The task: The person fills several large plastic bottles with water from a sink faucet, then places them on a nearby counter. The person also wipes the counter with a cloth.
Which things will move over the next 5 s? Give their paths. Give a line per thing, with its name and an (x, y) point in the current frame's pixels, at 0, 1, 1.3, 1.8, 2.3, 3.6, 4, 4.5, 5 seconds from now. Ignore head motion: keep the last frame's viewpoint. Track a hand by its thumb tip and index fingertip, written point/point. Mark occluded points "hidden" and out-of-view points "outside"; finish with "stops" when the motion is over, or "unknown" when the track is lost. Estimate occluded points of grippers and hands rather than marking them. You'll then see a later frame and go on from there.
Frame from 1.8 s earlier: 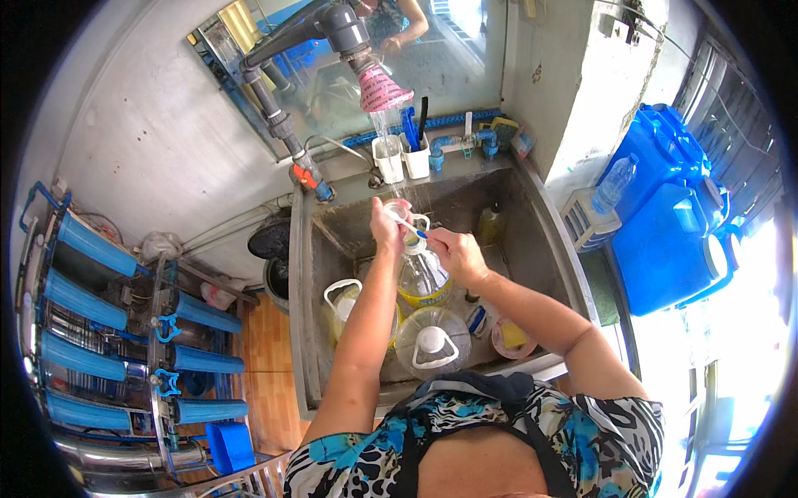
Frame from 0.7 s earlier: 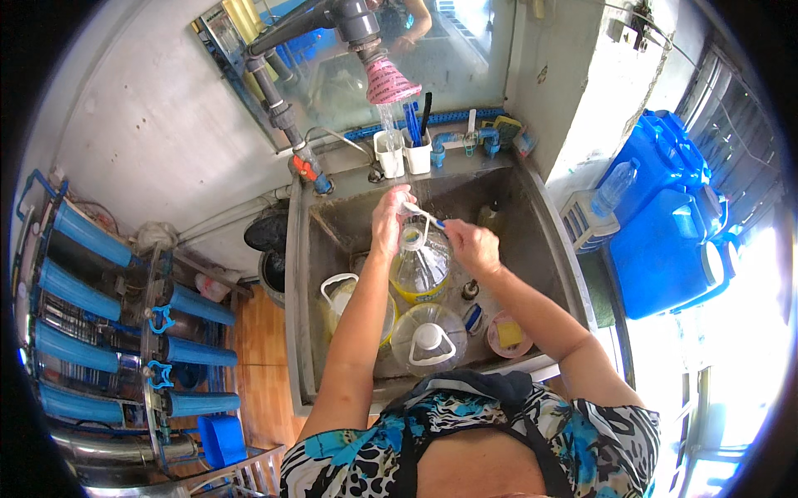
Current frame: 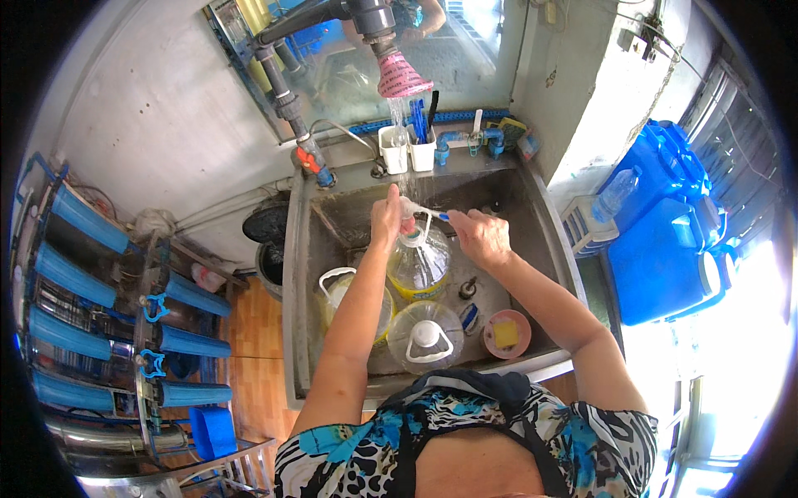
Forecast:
blue and white toothbrush: (434, 213) (427, 222) (431, 208) (444, 210) (449, 209) (440, 213) (456, 181) (434, 116) hidden
white bottle cap: (405, 208) (410, 209) (414, 203) (417, 203) (422, 208) (412, 207) (410, 196) (413, 198) (410, 206)
left hand: (395, 183)/(413, 209) (398, 196)/(418, 202) (407, 192)/(423, 197) (408, 193)/(418, 188) (411, 198)/(422, 193) (396, 195)/(419, 204) (410, 186)/(420, 198) (403, 199)/(413, 190) (409, 205)/(415, 204)
right hand: (457, 224)/(456, 220) (451, 235)/(447, 231) (452, 222)/(455, 222) (465, 221)/(463, 217) (469, 219)/(465, 209) (455, 228)/(455, 226) (474, 196)/(473, 188) (441, 117)/(442, 117) (423, 110)/(438, 95)

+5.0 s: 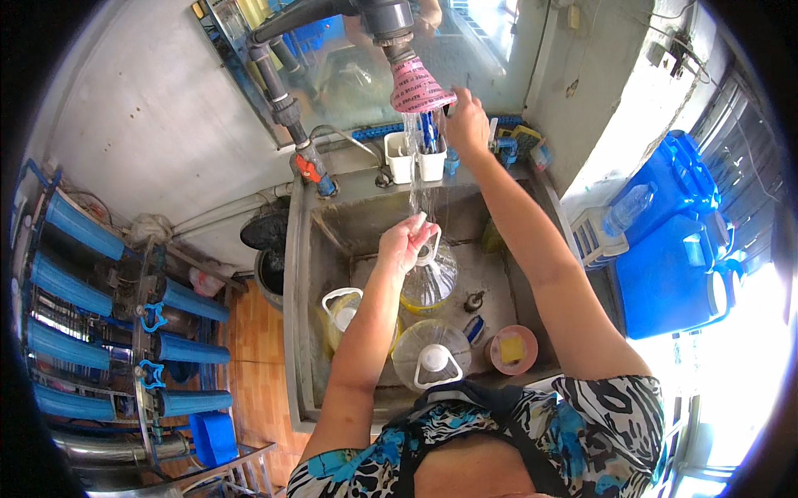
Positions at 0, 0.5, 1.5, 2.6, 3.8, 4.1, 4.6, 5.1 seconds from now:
white bottle cap: (419, 223) (452, 208) (482, 168) stops
large clear bottle with yellow label: (428, 276) (428, 276) (421, 265) (460, 208) (431, 198) (432, 196) (464, 194) (370, 200)
left hand: (417, 220)/(423, 218) (413, 225)/(409, 219) (431, 276)/(395, 242) (354, 240)/(382, 220) (348, 183)/(354, 152) (366, 144)/(371, 142) (449, 138)/(411, 124) (267, 209)/(288, 178)
right hand: (434, 117)/(450, 101) (454, 204)/(453, 200) (410, 255)/(418, 238) (580, 168)/(585, 161) (477, 233)/(457, 227) (479, 246)/(457, 252) (462, 264)/(440, 276) (456, 226)/(434, 218)

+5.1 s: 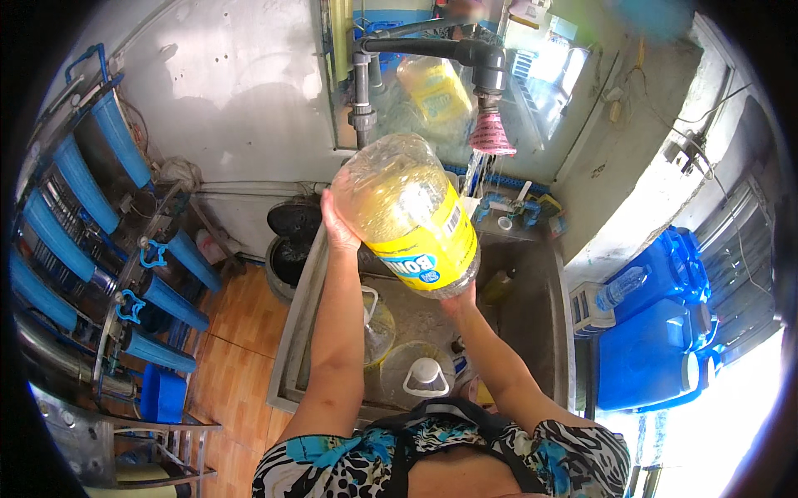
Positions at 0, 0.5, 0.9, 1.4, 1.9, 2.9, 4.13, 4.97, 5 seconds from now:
large clear bottle with yellow label: (409, 218) (398, 212) (450, 235) (492, 239) (434, 234) (404, 218) (533, 259) (528, 281) (534, 291)
left hand: (325, 190)/(350, 173) (354, 210)/(385, 200) (416, 179)/(401, 165) (514, 181)/(481, 152) (378, 176)/(386, 168) (387, 176)/(376, 138) (468, 238)/(484, 246) (453, 225)/(480, 226) (451, 231)/(475, 232)
right hand: (470, 265)/(453, 253) (465, 260)/(452, 246) (469, 286)/(448, 288) (458, 291)/(438, 287) (476, 292)/(456, 278) (457, 264)/(438, 257) (503, 294)/(485, 277) (606, 327)/(606, 318) (622, 328)/(626, 319)

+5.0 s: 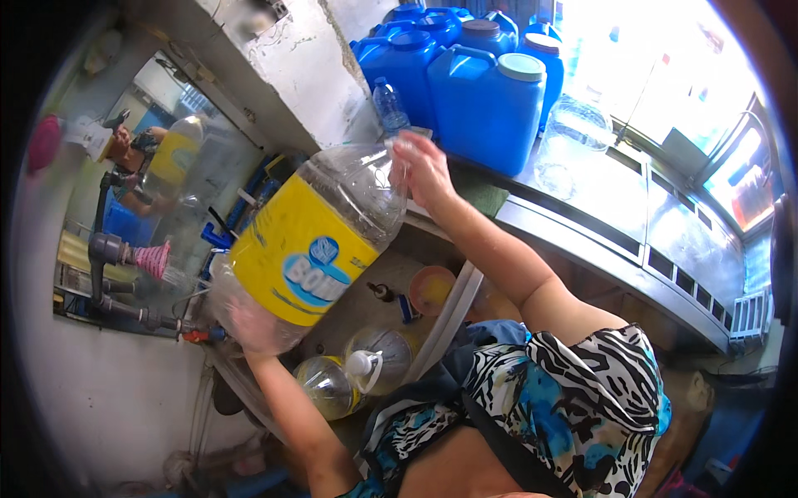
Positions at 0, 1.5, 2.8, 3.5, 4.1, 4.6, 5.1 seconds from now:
white bottle cap: (277, 218) (277, 218) (284, 273) (242, 295) (227, 294) (216, 295) (355, 250)
large clear bottle with yellow label: (312, 245) (619, 174) hidden hidden hidden hidden hidden
large clear bottle with yellow label: (378, 359) (378, 359) (378, 359) (381, 362) (373, 347) (346, 328) (322, 318)
white bottle cap: (358, 364) (358, 364) (358, 364) (362, 364) (339, 337) (296, 318) (281, 303)
left hand: (238, 301)/(248, 277) (356, 394)/(344, 354) (282, 305)/(289, 301) (385, 385)/(372, 347) (360, 338)/(341, 324) (311, 315)/(298, 311) (293, 297)/(269, 300)
right hand: (400, 150)/(398, 138) (644, 136)/(650, 119) (289, 279)/(282, 269) (236, 287)/(235, 289) (222, 271)/(218, 286) (208, 282)/(210, 292) (337, 293)/(327, 284)

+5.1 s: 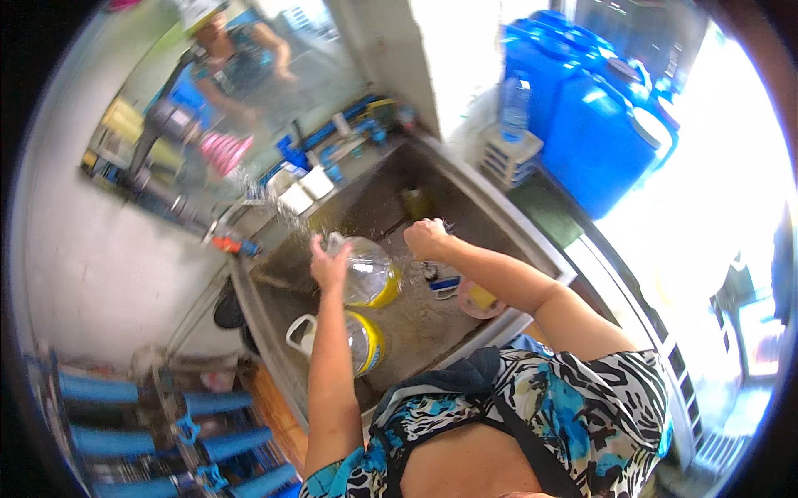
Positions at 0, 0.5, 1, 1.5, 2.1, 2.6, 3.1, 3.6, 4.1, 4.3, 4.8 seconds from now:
white bottle cap: (439, 225) (689, 219) (734, 249) hidden hidden hidden hidden hidden hidden hidden hidden
large clear bottle with yellow label: (364, 273) (357, 281) (358, 290) (365, 287) (386, 286) (358, 270) (363, 266) (363, 265) (361, 265) (358, 266) (367, 279)
white bottle cap: (334, 244) (331, 258) (328, 271) (336, 264) (347, 266) (336, 244) (339, 252) (302, 220) (295, 210) (281, 210) (362, 190)
left hand: (348, 243)/(321, 236) (356, 236)/(327, 232) (334, 233)/(314, 253) (314, 249)/(322, 263) (336, 272)/(339, 269) (374, 264)/(325, 259) (374, 271)/(329, 249) (374, 271)/(328, 256) (370, 268)/(325, 254) (362, 249)/(315, 241) (367, 239)/(347, 239)
right hand: (401, 259)/(391, 245) (680, 210)/(690, 211) (728, 244)/(727, 245) (715, 210)/(725, 199) (353, 265)/(342, 252) (322, 261)/(336, 244) (348, 254)/(330, 259) (292, 221)/(288, 221) (296, 197)/(281, 211) (279, 198)/(269, 209) (352, 193)/(360, 186)

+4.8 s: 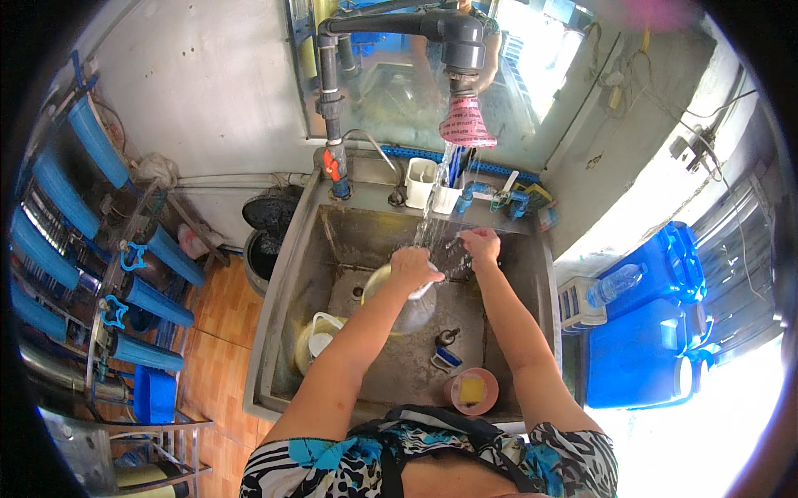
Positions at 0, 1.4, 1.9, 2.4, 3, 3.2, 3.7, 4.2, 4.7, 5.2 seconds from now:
large clear bottle with yellow label: (400, 300) (424, 232) (453, 244) (432, 232) (459, 239) (450, 235) (414, 235) (451, 259) (421, 269) (394, 253)
white bottle cap: (466, 237) hidden hidden hidden hidden hidden (483, 206) stops
left hand: (441, 278)/(423, 261) (339, 232)/(347, 239) (390, 200)/(403, 196) (384, 164)/(384, 155) (428, 162)/(427, 153) (407, 156)/(410, 154) (334, 213)/(373, 206) (354, 216)/(372, 227) (415, 224)/(413, 216) (443, 264)/(428, 228)
right hand: (461, 233)/(470, 233) (499, 185)/(515, 187) (507, 292)/(496, 281) (459, 300)/(448, 303) (459, 305)/(445, 308) (459, 303)/(443, 305) (468, 295)/(457, 287) (549, 270)/(548, 267) (452, 232)/(460, 231) (434, 196)/(443, 198)

